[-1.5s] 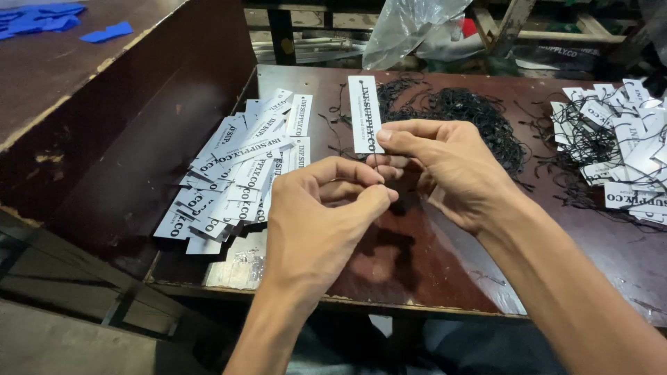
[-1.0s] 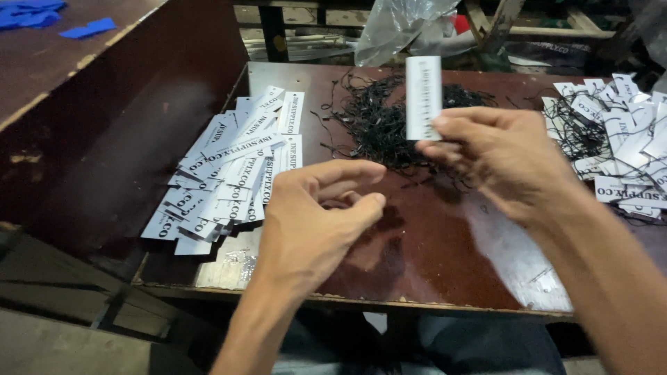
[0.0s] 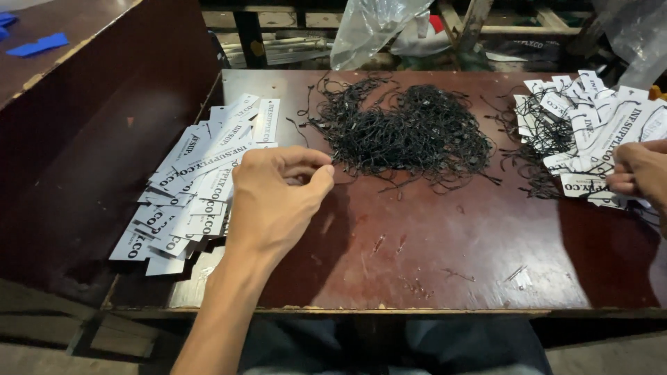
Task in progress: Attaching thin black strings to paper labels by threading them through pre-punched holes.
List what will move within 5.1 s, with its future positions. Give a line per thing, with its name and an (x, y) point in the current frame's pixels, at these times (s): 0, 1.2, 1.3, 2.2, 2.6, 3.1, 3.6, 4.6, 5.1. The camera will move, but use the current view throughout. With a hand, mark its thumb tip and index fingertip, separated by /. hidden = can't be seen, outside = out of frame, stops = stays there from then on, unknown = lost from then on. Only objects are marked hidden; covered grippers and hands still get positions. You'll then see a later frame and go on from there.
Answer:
thin black string: hidden hidden hidden (383, 155) (325, 134) (305, 130) (253, 127) (236, 123) (265, 142)
tangled pile of black strings: (401, 130) (401, 130) (395, 127) (395, 122) (395, 122) (397, 126) (386, 131) (379, 135) (406, 128)
left hand: (327, 169)/(336, 166) (344, 161)/(353, 162) (352, 159)/(363, 161) (372, 135)/(373, 146) (329, 115)/(330, 116) (303, 94)/(308, 99) (250, 103)/(247, 118) (216, 125)/(214, 128) (238, 141)/(243, 146)
right hand: (616, 155)/(627, 161) (401, 141)/(401, 139) (404, 139)/(411, 123) (400, 153)/(402, 148) (408, 154)/(402, 147) (376, 130)/(370, 122) (429, 117)/(412, 102) (407, 123)/(392, 99) (313, 150)/(313, 140)

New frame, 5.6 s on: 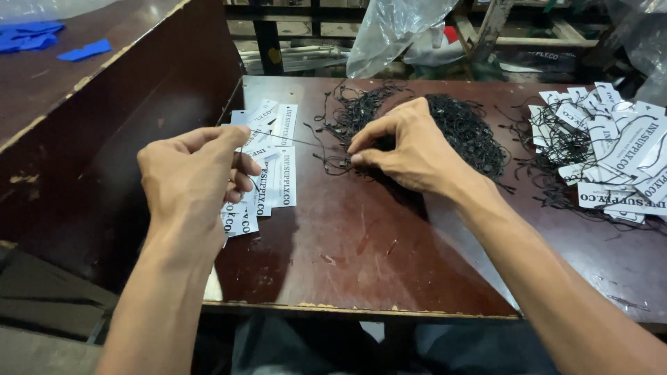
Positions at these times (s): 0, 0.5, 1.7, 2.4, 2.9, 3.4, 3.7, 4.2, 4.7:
white printed paper label: (218, 171) (218, 171) (218, 171) (218, 171) (218, 171) (218, 171) (218, 171) (218, 171) (260, 153)
thin black string: (281, 139) hidden (350, 144) (351, 148) (322, 150) (317, 151) (345, 185) (359, 184) (367, 174)
left hand: (245, 135)/(253, 139) (329, 165)/(323, 153) (340, 152)/(347, 150) (340, 154)/(351, 152) (313, 138)/(319, 142) (307, 136)/(314, 147) (272, 142)/(283, 145) (274, 160)/(255, 143) (267, 153)/(261, 144)
right hand: (348, 162)/(349, 155) (356, 138)/(351, 138) (368, 140)/(363, 138) (367, 138)/(361, 137) (353, 158)/(347, 152) (316, 195)/(311, 191) (342, 182)/(346, 161) (356, 179)/(362, 171) (373, 165)/(370, 157)

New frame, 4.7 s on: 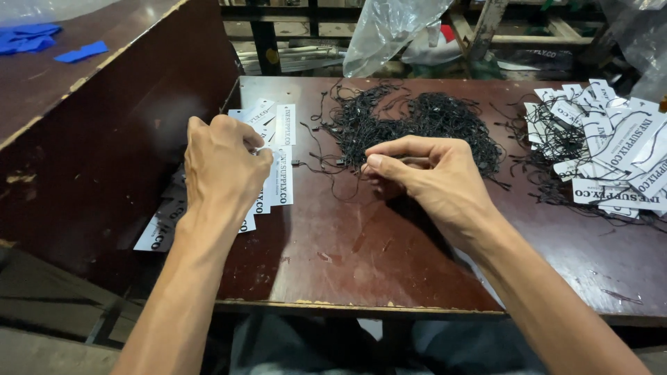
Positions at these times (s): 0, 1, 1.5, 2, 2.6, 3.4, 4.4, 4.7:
white printed paper label: (256, 151) (322, 146) (347, 142) (344, 155) (351, 182) (372, 186) (359, 152) (372, 139)
thin black string: (363, 172) (358, 162) (366, 158) (372, 153) (371, 151) (360, 151) (326, 126) (326, 120)
left hand: (265, 152)/(259, 144) (318, 138)/(328, 152) (353, 148)/(362, 154) (365, 158)/(374, 154) (361, 141)/(361, 129) (363, 150)/(366, 153) (314, 128)/(317, 132) (303, 128)/(303, 131)
right hand: (368, 163)/(366, 155) (361, 149)/(359, 149) (362, 150)/(359, 156) (372, 149)/(366, 153) (370, 143)/(364, 153) (362, 151)/(355, 154) (385, 165)/(379, 166) (396, 158)/(392, 156)

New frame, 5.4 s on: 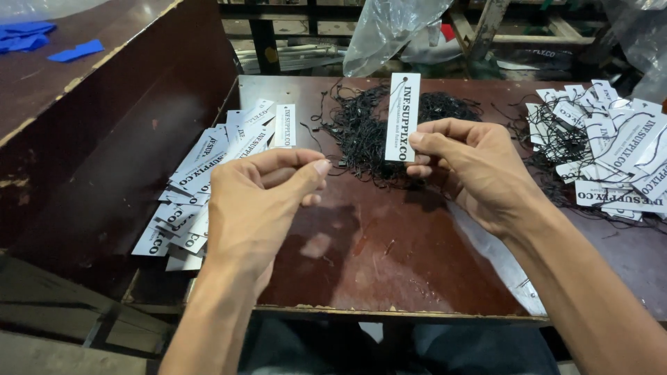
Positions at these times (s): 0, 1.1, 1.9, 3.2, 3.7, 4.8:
white printed paper label: (402, 117) (466, 94) (655, 121) (642, 150) stops
thin black string: (365, 130) (458, 93) (654, 125) hidden hidden hidden
thin black string: hidden hidden hidden hidden (395, 123) (379, 136)
tangled pile of black strings: (417, 129) (417, 129) (417, 129) (379, 130) (384, 134) (386, 122)
left hand: (329, 166)/(330, 163) (411, 213)/(416, 218) (393, 198)/(400, 195) (362, 190)/(370, 187) (372, 187)/(377, 177) (386, 129)/(385, 121)
right hand: (413, 139)/(413, 137) (455, 116)/(457, 118) (654, 139)/(655, 138) (396, 114)/(387, 95) (406, 132)/(392, 117) (378, 152)/(375, 157)

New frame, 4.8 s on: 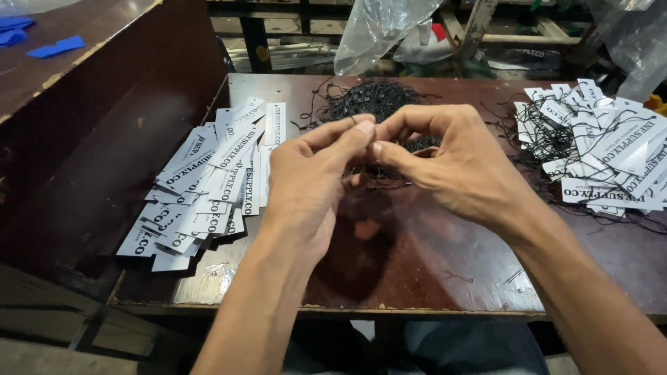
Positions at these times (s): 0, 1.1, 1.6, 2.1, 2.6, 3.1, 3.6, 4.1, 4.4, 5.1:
white printed paper label: (229, 154) (229, 154) (229, 154) (229, 154) (229, 154) (250, 136) (299, 135) (350, 155) (346, 169) (344, 194)
thin black string: (367, 133) (242, 85) (370, 159) (377, 162) (391, 168) (391, 168) (387, 167) (383, 168) (383, 170) (375, 174)
left hand: (373, 127)/(373, 119) (272, 86)/(268, 66) (378, 174)/(389, 180) (361, 167)/(362, 167) (260, 136)/(245, 121) (242, 140)/(242, 133) (299, 130)/(292, 137) (345, 168)/(352, 179) (344, 171)/(362, 142) (348, 154)/(378, 177)
right hand: (366, 150)/(363, 155) (405, 139)/(397, 135) (360, 137)/(349, 157) (376, 138)/(373, 130) (389, 148)/(390, 140) (388, 149)/(390, 138) (377, 151)/(379, 145) (373, 150)/(379, 143) (371, 151)/(377, 144) (365, 162)/(370, 149)

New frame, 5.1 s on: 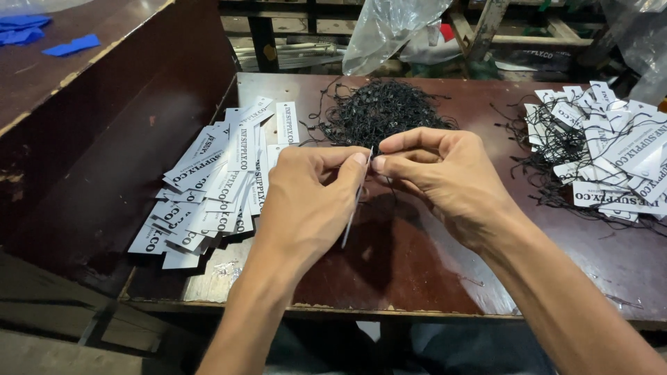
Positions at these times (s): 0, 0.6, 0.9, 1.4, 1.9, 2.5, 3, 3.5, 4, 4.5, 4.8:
white printed paper label: (357, 196) (364, 208) (363, 216) (363, 206) (349, 178) (354, 167) (354, 146) (354, 132) (358, 127) (482, 107) (603, 121)
thin black string: (386, 175) (385, 168) (382, 173) (374, 170) (336, 142) (334, 121) (342, 153) (366, 130) (367, 130) (488, 109) (607, 123)
left hand: (360, 156)/(390, 178) (373, 170)/(376, 164) (377, 178)/(375, 172) (369, 166)/(371, 164) (340, 142)/(334, 141) (326, 119)/(320, 117) (338, 153)/(331, 152) (353, 172)/(336, 163) (375, 167)/(383, 183) (368, 170)/(365, 154) (360, 178)/(366, 174)
right hand: (376, 163)/(381, 150) (381, 165)/(374, 137) (383, 172)/(369, 145) (369, 163)/(360, 146) (365, 203)/(360, 204) (366, 187)/(368, 205) (367, 165)/(366, 178) (368, 150)/(368, 162) (371, 143)/(377, 167) (482, 133)/(477, 137) (589, 136)/(599, 141)

